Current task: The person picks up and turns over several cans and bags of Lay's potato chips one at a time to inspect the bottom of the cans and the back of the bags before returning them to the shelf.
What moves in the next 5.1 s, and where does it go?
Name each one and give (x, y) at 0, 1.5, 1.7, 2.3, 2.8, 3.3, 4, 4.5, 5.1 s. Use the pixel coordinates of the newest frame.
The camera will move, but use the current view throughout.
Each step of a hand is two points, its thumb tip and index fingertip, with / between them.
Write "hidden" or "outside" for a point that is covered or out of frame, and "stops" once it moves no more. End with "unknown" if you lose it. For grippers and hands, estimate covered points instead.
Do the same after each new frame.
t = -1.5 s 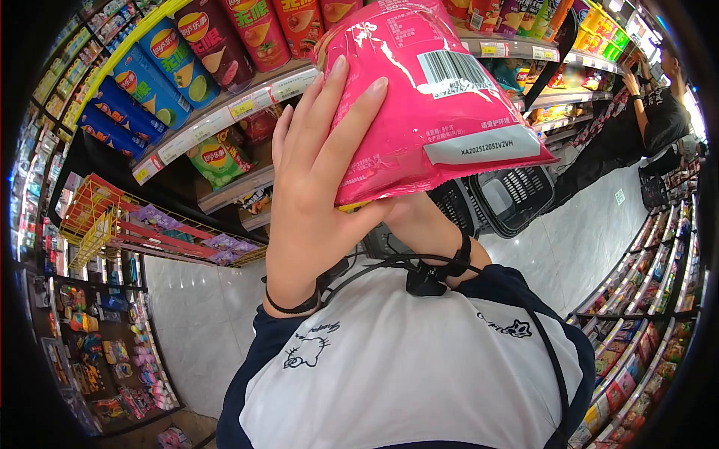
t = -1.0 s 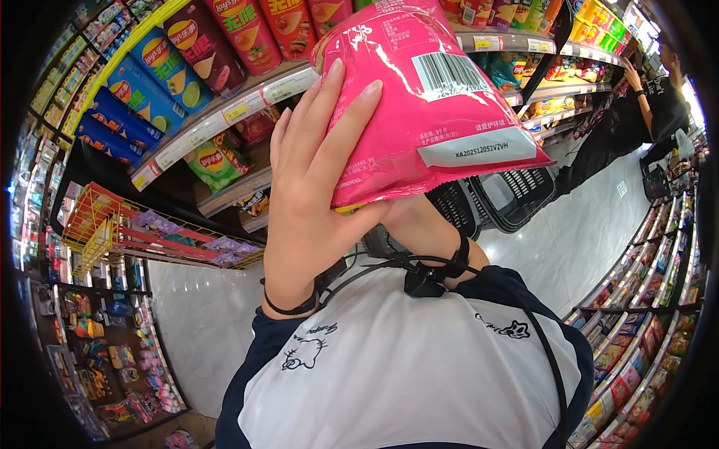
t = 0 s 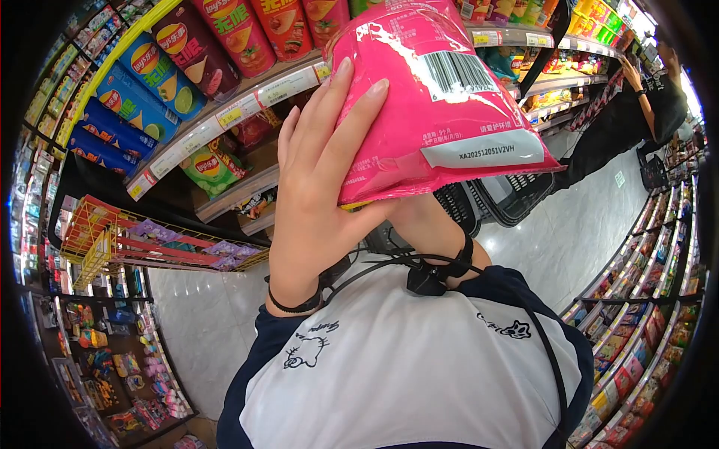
pink Lay's chip bag: (429, 106) (265, 144) (269, 142) (235, 132) (238, 131) (247, 145) stops
green Lay's chip bag: (211, 168) (211, 168) (211, 168) (207, 167) (209, 167) (204, 180) (243, 198) (266, 172) (320, 106)
left hand: (398, 188)/(373, 83) (323, 196)/(323, 173) (300, 166)/(295, 159) (228, 160)/(188, 169) (231, 155)/(195, 182) (226, 181)/(207, 191) (251, 222)/(247, 203) unknown

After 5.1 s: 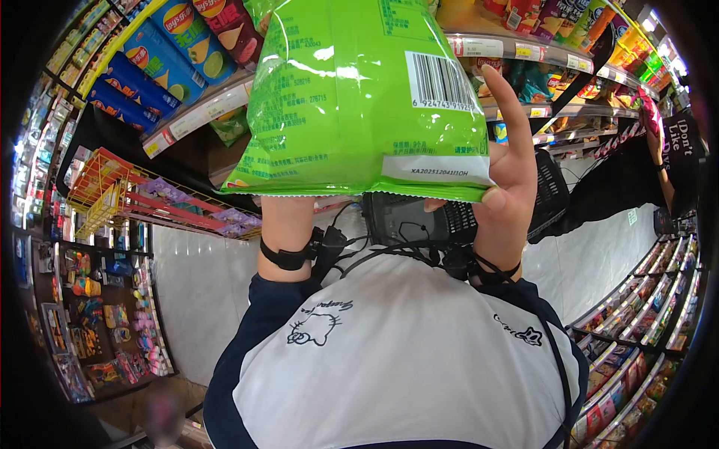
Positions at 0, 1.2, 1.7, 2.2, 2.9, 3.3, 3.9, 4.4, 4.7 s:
green Lay's chip bag: (359, 95) (381, 114) (367, 184) (360, 228) (313, 153) (240, 178) (202, 166) (223, 134) (234, 128)
right hand: (483, 192)/(480, 74) (496, 208)/(490, 137) (479, 229)/(463, 169) (493, 217)/(484, 129) (485, 169)/(466, 105) (465, 123)/(446, 105) (477, 132)/(457, 122) (505, 144)/(484, 132) (490, 137)/(470, 127)

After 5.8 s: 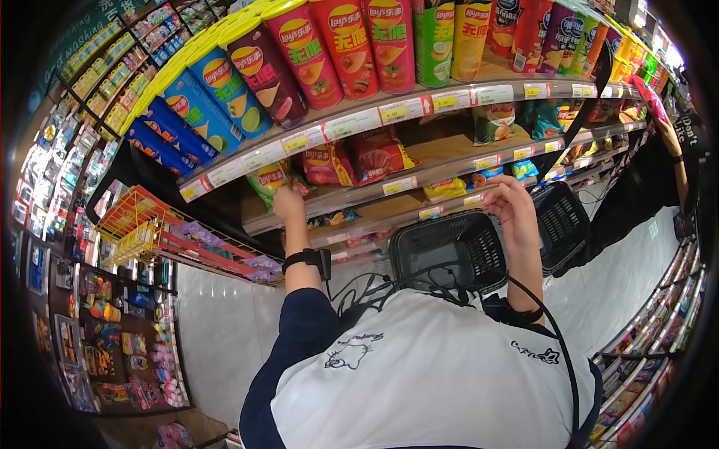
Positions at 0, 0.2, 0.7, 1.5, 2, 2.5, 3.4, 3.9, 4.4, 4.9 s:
maroon Lay's chip can: (267, 79) (267, 79) (263, 73) (255, 123) (420, 208) (459, 225) (363, 218) (274, 183) (224, 109) (253, 77)
left hand: (295, 180)/(292, 190) (309, 182)/(303, 188) (269, 67)/(234, 49) (210, 149)/(164, 173) (327, 165)/(353, 151) (371, 184)/(389, 167) (264, 212)/(229, 175) (328, 215)/(277, 189) (269, 122)/(211, 119) (285, 92)/(236, 94)
right hand: (504, 186)/(492, 181) (505, 187)/(493, 182) (469, 189)/(456, 185) (444, 202)/(437, 186) (415, 267)/(453, 186) (438, 243)/(504, 180) (394, 301)/(479, 217) (356, 232)/(373, 155) (372, 143)/(350, 117) (371, 139)/(352, 116)

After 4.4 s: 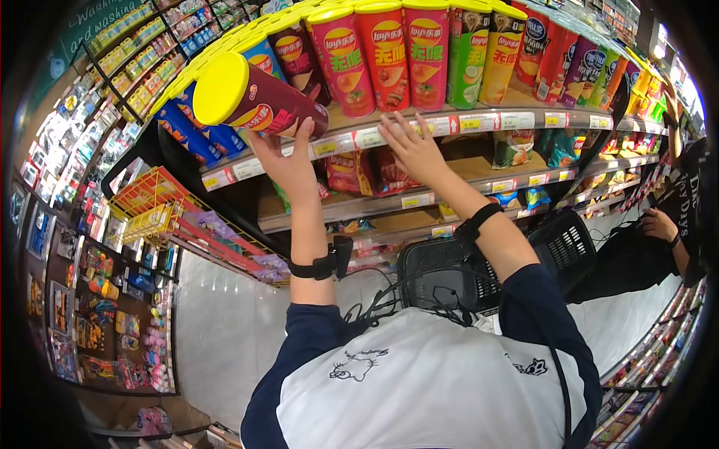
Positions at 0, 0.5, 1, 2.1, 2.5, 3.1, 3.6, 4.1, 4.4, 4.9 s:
maroon Lay's chip can: (265, 103) (294, 76) (305, 70) (323, 81) stops
pink Lay's chip can: (342, 63) (342, 63) (342, 63) (294, 100) (321, 183) (512, 211) (458, 212) (329, 141) (312, 70) (338, 63)
left hand: (308, 122)/(252, 111) (324, 97)/(276, 92) (328, 91)/(287, 84) (333, 91)/(269, 98) (234, 182)/(237, 153) (461, 189)/(476, 173) (400, 186)/(387, 144) (392, 192)/(332, 154) (370, 102)/(320, 81) (374, 89)/(327, 77)
right hand: (399, 155)/(382, 128) (398, 152)/(383, 127) (398, 152)/(383, 127) (398, 151)/(384, 127) (383, 221)/(414, 128) (476, 261)/(604, 206) (481, 277)/(597, 228) (413, 206)/(435, 135) (394, 152)/(385, 112) (407, 160)/(389, 128)

